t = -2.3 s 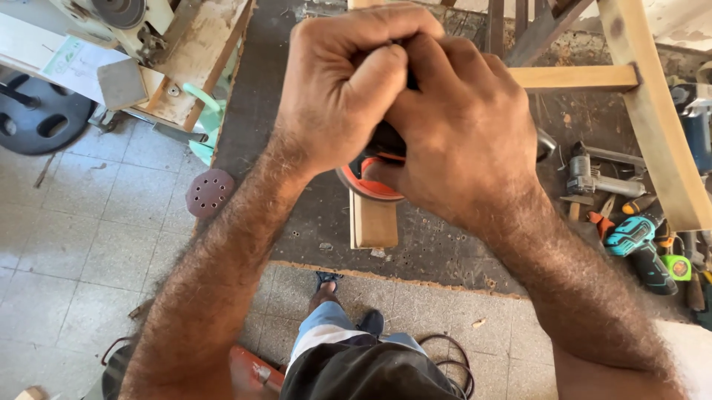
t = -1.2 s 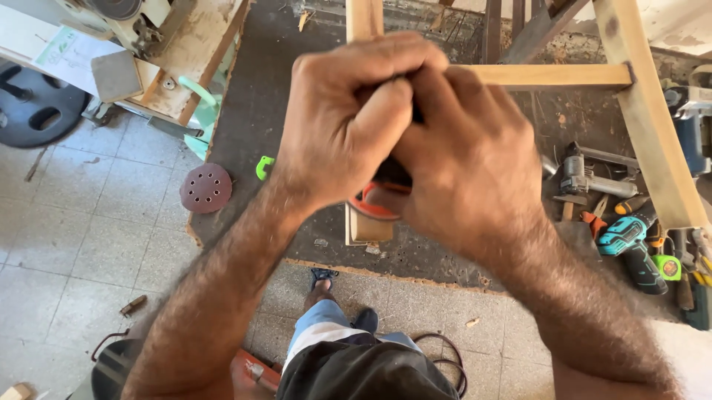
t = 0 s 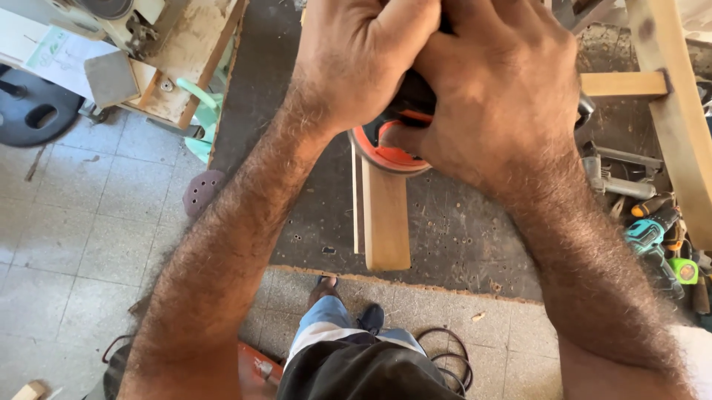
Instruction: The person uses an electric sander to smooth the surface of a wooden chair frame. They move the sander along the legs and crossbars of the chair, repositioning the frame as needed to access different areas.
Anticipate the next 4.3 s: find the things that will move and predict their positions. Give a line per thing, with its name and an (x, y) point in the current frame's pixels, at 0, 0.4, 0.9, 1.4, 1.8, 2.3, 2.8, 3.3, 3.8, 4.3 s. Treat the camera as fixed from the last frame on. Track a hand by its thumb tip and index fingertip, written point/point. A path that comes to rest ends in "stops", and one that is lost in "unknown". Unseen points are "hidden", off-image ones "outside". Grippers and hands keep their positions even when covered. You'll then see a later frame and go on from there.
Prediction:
orange and black electric sander: (405, 106) (402, 160) (396, 86) (406, 127) (397, 165) (393, 75) (400, 79) (397, 178) (388, 105) (392, 76)
left hand: outside/(367, 17) (419, 78)/(462, 88) outside (418, 26)/(378, 47) (413, 76)/(473, 68) outside outside (410, 94)/(441, 107) (390, 9)/(351, 29) outside
right hand: (392, 109)/(417, 50) (386, 159)/(410, 87) (384, 110)/(405, 21) (388, 130)/(417, 52) (384, 154)/(413, 108) (383, 96)/(398, 21) (398, 86)/(425, 31) (384, 177)/(411, 121) (381, 122)/(391, 39) (388, 89)/(406, 21)

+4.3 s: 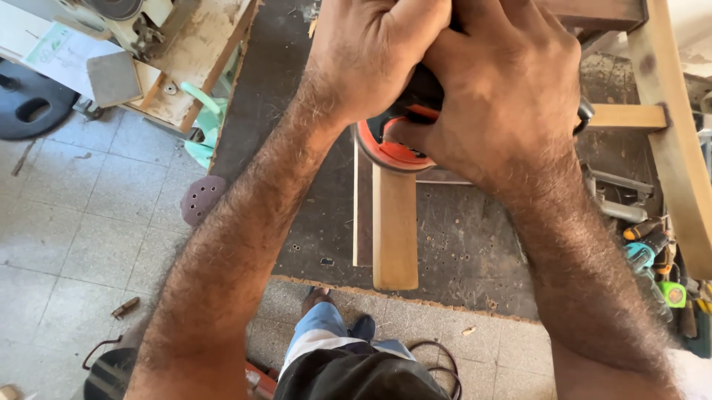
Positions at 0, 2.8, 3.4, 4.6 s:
orange and black electric sander: (412, 102) (417, 68) (426, 56) (402, 100)
left hand: outside/(382, 14) outside outside outside
right hand: (404, 113)/(428, 50) (412, 80)/(437, 22) (410, 81)/outside (380, 105)/(413, 52)

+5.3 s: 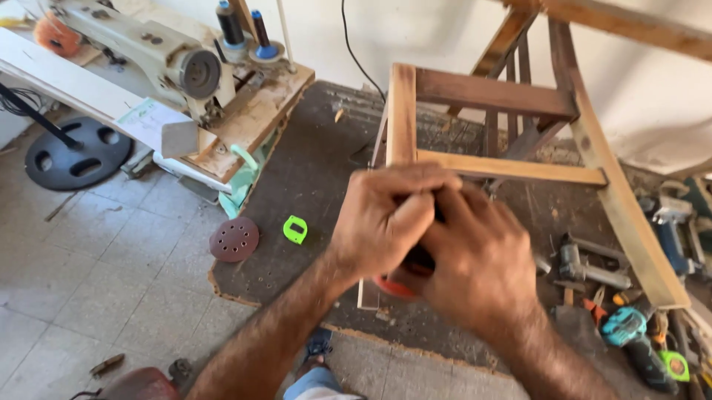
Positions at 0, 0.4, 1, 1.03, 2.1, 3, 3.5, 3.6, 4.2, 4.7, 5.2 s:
orange and black electric sander: (412, 258) (414, 163) (408, 69) (409, 69) (417, 91) (412, 95) (412, 95) (410, 93) (405, 84) (415, 88) (416, 140)
left hand: (428, 198)/(468, 194) (427, 99)/(459, 88) (423, 7)/(450, 4) (424, 7)/(451, 5) (431, 27)/(457, 30) (424, 29)/(452, 30) (426, 28)/(450, 36) (423, 26)/(446, 30) (414, 22)/(438, 20) (428, 26)/(454, 26) (426, 83)/(451, 71)
right hand: (399, 235)/(413, 205) (402, 165)/(418, 112) (404, 88)/(417, 42) (405, 88)/(418, 42) (406, 106)/(419, 54) (409, 104)/(415, 58) (403, 96)/(413, 53) (400, 96)/(412, 50) (401, 94)/(409, 50) (413, 95)/(419, 59) (388, 127)/(416, 86)

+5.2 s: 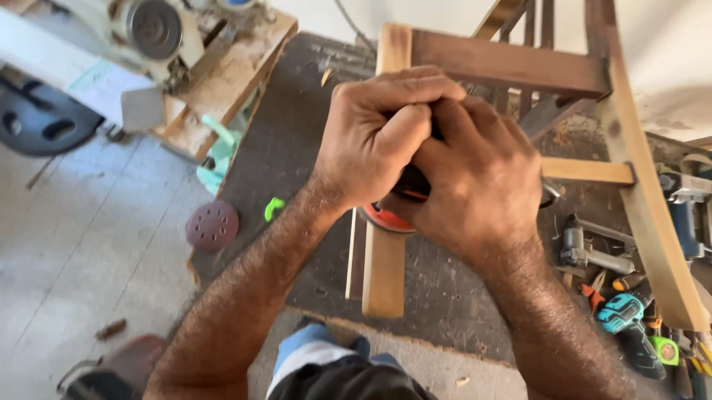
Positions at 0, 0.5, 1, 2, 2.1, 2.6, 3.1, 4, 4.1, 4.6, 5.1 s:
orange and black electric sander: (406, 184) (383, 304) (401, 316) (414, 60) (417, 51) (432, 86) (453, 116) (488, 123) (497, 119) (462, 115) (404, 83)
left hand: (422, 108)/(461, 89) (396, 229)/(439, 215) (403, 237)/(446, 219) outside outside (445, 4)/(440, 22) (478, 29)/(515, 22) (529, 31)/(555, 27) (547, 51)/outside (511, 88)/(497, 62) (414, 35)/(417, 35)
right hand: (370, 158)/(409, 106) (352, 260)/(382, 225) (364, 273)/(390, 248) (405, 63)/(420, 6) (399, 62)/(422, 3) (423, 92)/(441, 36) (429, 141)/(456, 50) (463, 150)/(496, 62) (473, 149)/(505, 54) (432, 133)/(475, 24) (403, 101)/outside

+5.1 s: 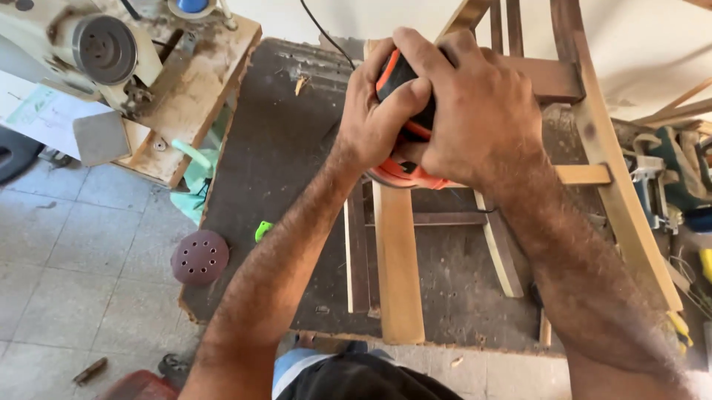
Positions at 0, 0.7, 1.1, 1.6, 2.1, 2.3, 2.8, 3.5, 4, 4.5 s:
orange and black electric sander: (408, 120) (430, 111) (406, 110) (409, 84) (426, 118) (427, 132) (407, 79) (416, 79) (392, 94) (436, 112)
left hand: (425, 83)/(420, 75) (445, 75)/(431, 83) (417, 76)/(417, 84) (419, 39)/(415, 52) (438, 80)/(423, 83) (444, 98)/(441, 92) (416, 34)/(415, 46) (427, 33)/(425, 44) (397, 50)/(397, 60) (449, 71)/(435, 86)
right hand: (405, 134)/(399, 31) (419, 120)/(428, 24) (391, 119)/(397, 21) (408, 86)/outside (416, 121)/(428, 30) (422, 136)/(429, 44) (402, 82)/outside (412, 86)/outside (391, 101)/(396, 2) (426, 116)/(446, 26)

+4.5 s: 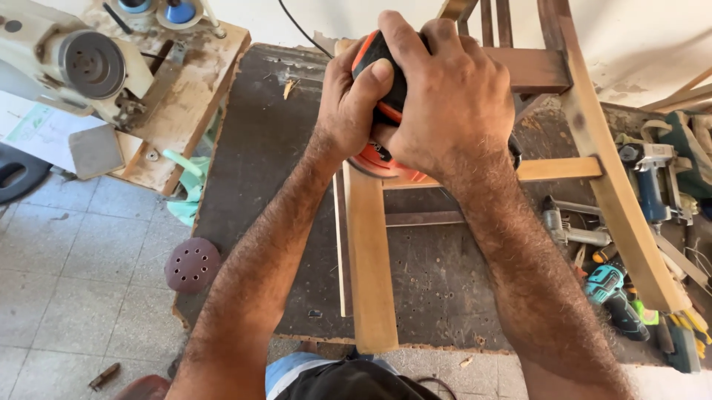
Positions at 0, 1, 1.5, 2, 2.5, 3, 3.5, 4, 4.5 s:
orange and black electric sander: (387, 109) (366, 35) (369, 67) (366, 73) (359, 26) (364, 25) (371, 74) (355, 76) (351, 24)
left hand: (388, 65)/(386, 82) outside/(372, 2) (365, 17)/(376, 29) (363, 21)/(370, 40) outside outside (367, 24)/(373, 41) (347, 26)/(359, 39) outside
right hand: (382, 114)/(389, 18) (364, 37)/outside (370, 65)/outside (366, 78)/outside (356, 25)/outside (362, 23)/outside (370, 75)/outside (353, 82)/outside (335, 43)/outside

